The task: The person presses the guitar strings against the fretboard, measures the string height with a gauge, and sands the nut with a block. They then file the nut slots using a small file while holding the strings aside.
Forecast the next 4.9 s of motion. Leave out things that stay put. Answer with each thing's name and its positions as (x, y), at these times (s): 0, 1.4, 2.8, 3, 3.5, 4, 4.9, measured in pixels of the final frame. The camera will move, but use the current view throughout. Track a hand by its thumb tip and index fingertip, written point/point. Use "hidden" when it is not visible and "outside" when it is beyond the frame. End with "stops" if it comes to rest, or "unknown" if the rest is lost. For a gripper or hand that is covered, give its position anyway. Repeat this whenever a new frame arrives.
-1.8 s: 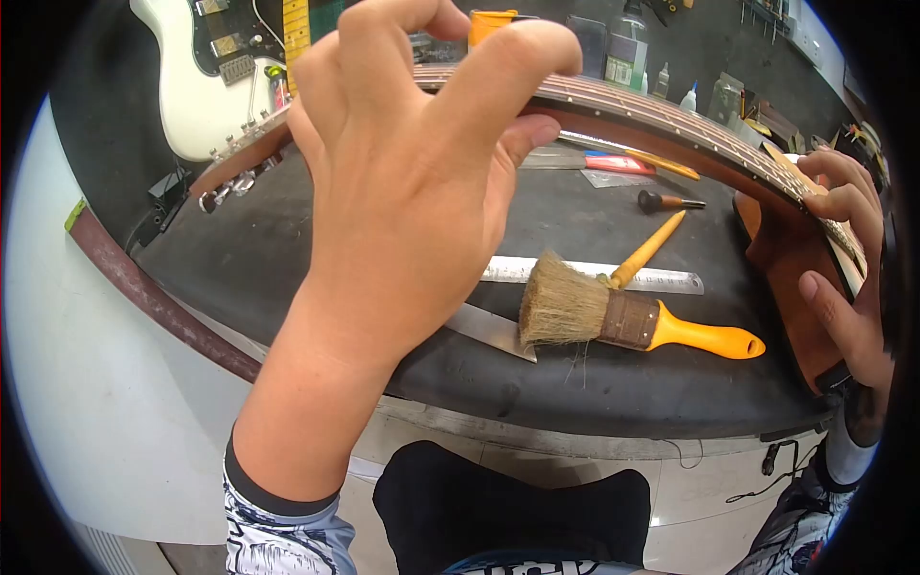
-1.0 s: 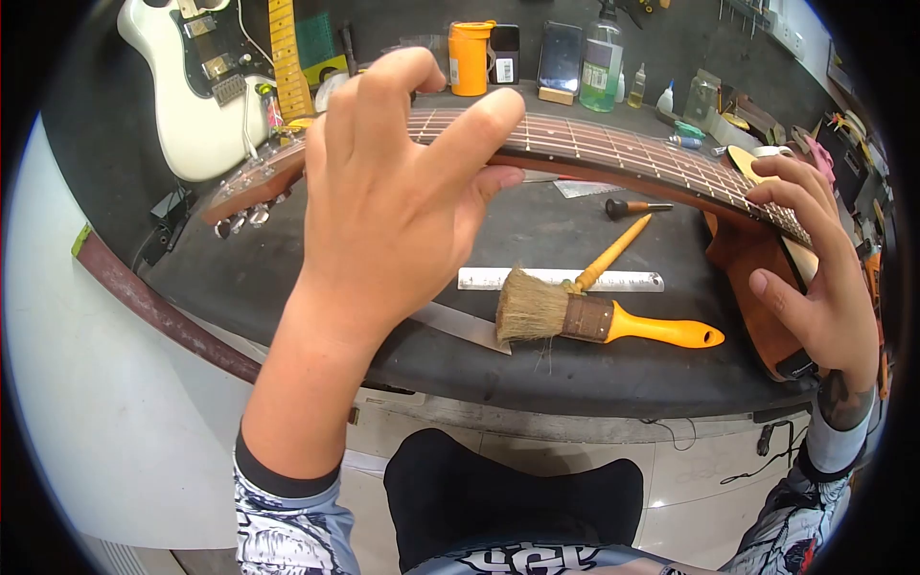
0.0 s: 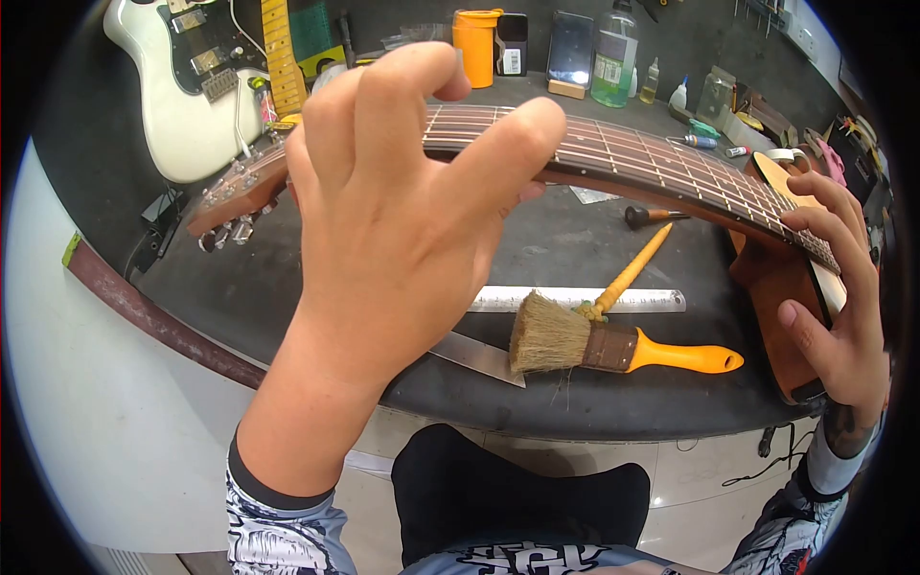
left hand: (505, 175)/(526, 127) (506, 179)/(523, 120) (493, 182)/(532, 134) (504, 197)/(535, 125) (472, 247)/(427, 90) (725, 346)/(654, 134) (255, 407)/(249, 390)
right hand: (795, 312)/(797, 215) (792, 313)/(796, 213) (791, 315)/(801, 222) (798, 308)/(799, 223) (788, 328)/(769, 165) (827, 332)/(802, 165) (850, 279)/(842, 243)

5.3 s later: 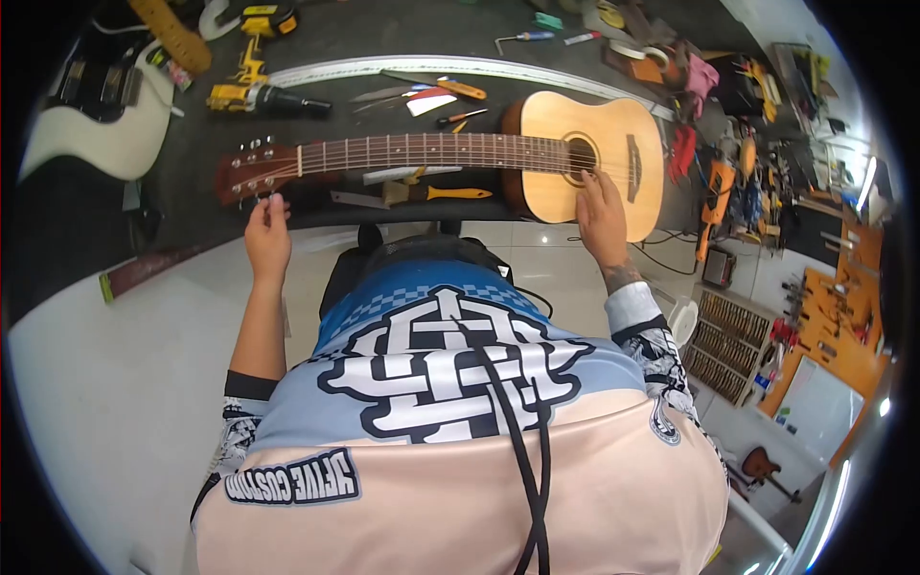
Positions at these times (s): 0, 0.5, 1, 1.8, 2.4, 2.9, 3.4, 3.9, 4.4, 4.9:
left hand: (276, 197)/(279, 199) (262, 194)/(270, 196) (263, 187)/(287, 195) (284, 156)/(306, 166) (279, 163)/(302, 173) (273, 172)/(294, 181) unknown
right hand: (582, 197)/(586, 174) (590, 202)/(593, 199) (594, 218)/(598, 207) (594, 218)/(598, 208) (597, 217)/(607, 195) (598, 217)/(603, 199) (598, 215)/(605, 199) (599, 216)/(605, 200) (602, 216)/(609, 196) (600, 216)/(605, 203)

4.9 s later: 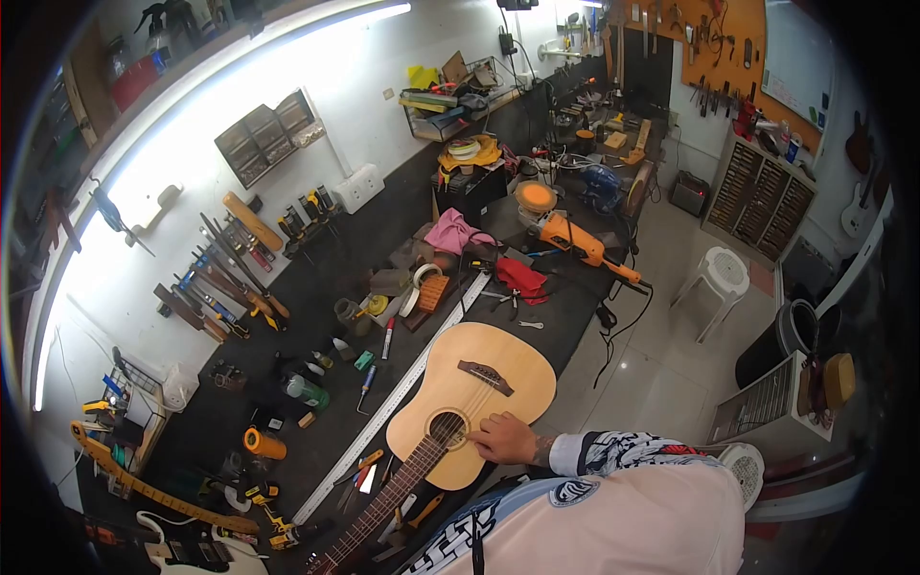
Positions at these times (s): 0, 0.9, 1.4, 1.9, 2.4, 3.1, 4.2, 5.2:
right hand: (480, 446)/(472, 438) (480, 445)/(468, 433) (480, 446)/(474, 439) (479, 445)/(474, 438) (475, 445)/(471, 436) (437, 504)/(423, 501) (436, 492)/(419, 493) (377, 549)/(356, 552)

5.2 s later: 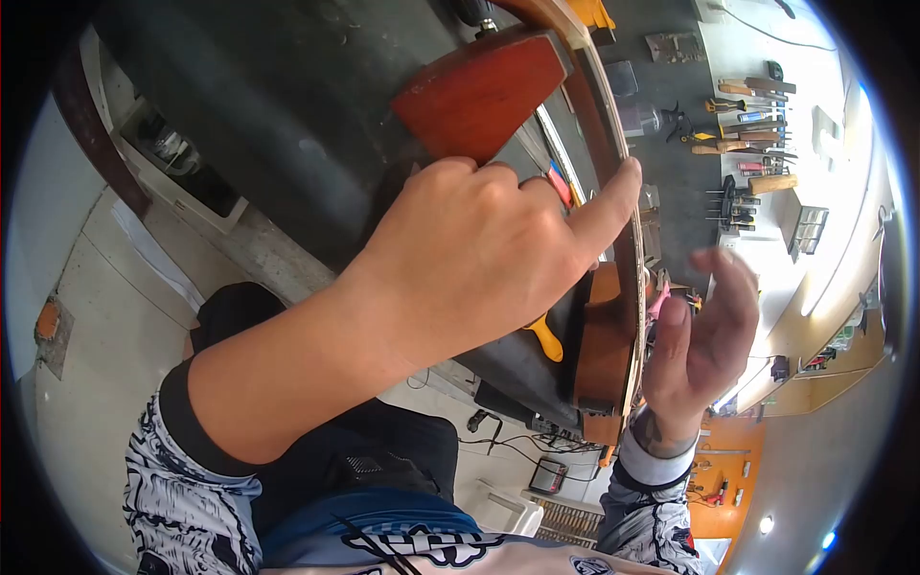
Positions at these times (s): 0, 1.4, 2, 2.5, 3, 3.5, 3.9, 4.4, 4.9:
left hand: (543, 228)/(591, 178) (557, 244)/(552, 214) (552, 248)/(536, 227) (556, 241)/(611, 176) (555, 233)/(596, 182) (551, 237)/(582, 194) (559, 244)/(587, 192) (578, 218)/(616, 168) (567, 221)/(603, 164)
right hand: (665, 296)/(715, 247) (644, 197)/(620, 79) (637, 191)/(618, 75) (717, 196)/(675, 61) (706, 201)/(631, 62) (673, 186)/(628, 59) (655, 178)/(620, 65) (701, 197)/(697, 100) (673, 198)/(655, 100)

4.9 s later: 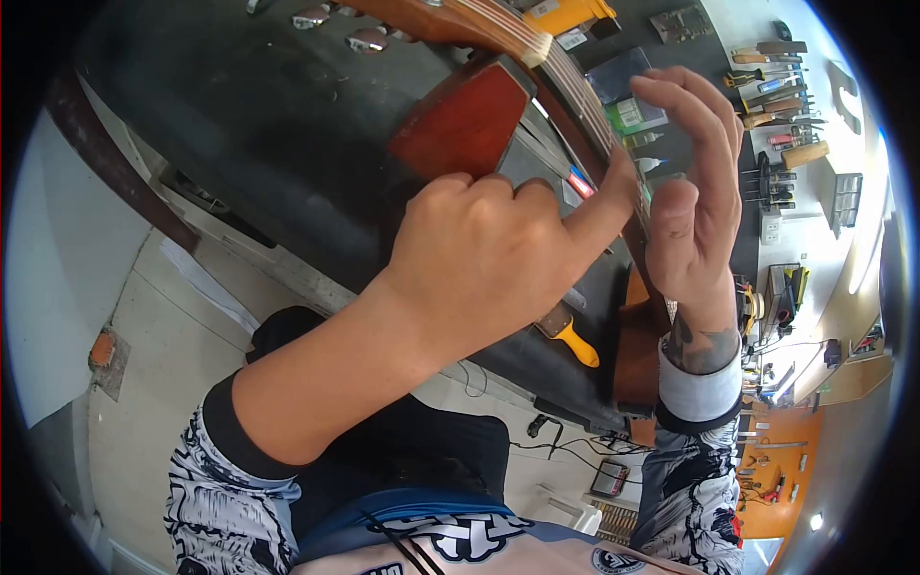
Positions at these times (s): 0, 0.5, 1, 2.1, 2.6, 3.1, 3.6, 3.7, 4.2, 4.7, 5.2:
left hand: (577, 227)/(604, 163) (562, 216)/(569, 203) (579, 223)/(590, 179) (555, 212)/(572, 184) (529, 216)/(513, 224) (530, 215)/(513, 222) (531, 219)/(518, 200) (532, 219)/(523, 195) (504, 204)/(502, 177) (506, 189)/(499, 163) (506, 185)/(497, 162)
right hand: (666, 194)/(642, 84) (656, 192)/(592, 79) (676, 174)/(588, 78) (598, 213)/(640, 145) (530, 224)/(571, 122) (531, 210)/(573, 115) (534, 195)/(569, 113) (528, 199)/(573, 112) (539, 181)/(585, 130) (530, 188)/(567, 143) (529, 186)/(565, 133)

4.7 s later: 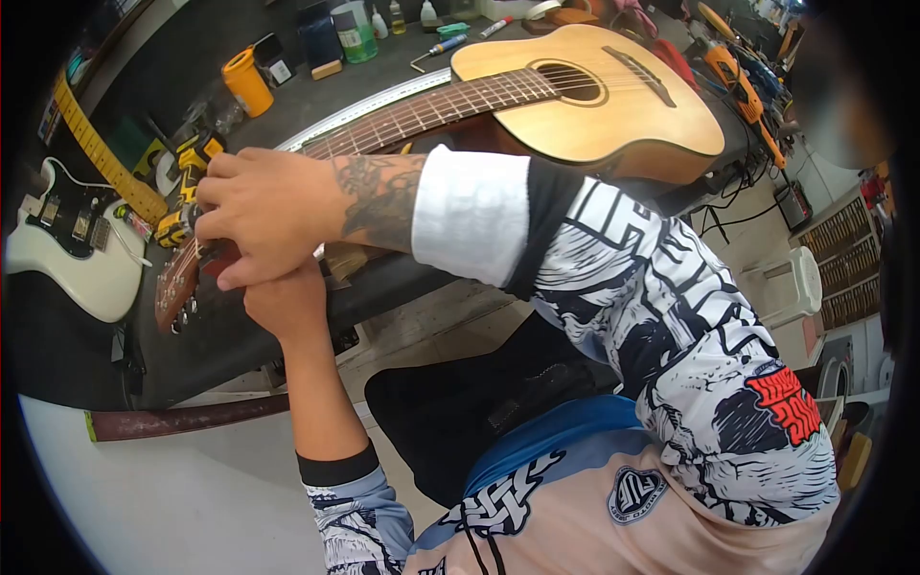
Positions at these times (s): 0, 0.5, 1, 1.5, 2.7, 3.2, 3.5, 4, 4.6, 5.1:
left hand: (291, 233)/(271, 233) (289, 232)/(270, 235) (289, 232)/(270, 237) (287, 232)/(271, 234) (453, 135)/(454, 110) (457, 129)/(462, 103) (456, 134)/(458, 116) (435, 196)/(397, 153) (444, 226)/(404, 173) (457, 191)/(413, 154)
right hand: (231, 281)/(217, 237) (230, 280)/(213, 235) (234, 277)/(215, 232) (233, 272)/(212, 233) (616, 331)/(616, 306) (650, 297)/(653, 272) (721, 177)/(727, 160) (639, 20)/(638, 11) (505, 28)/(494, 19) (394, 111)/(379, 117)

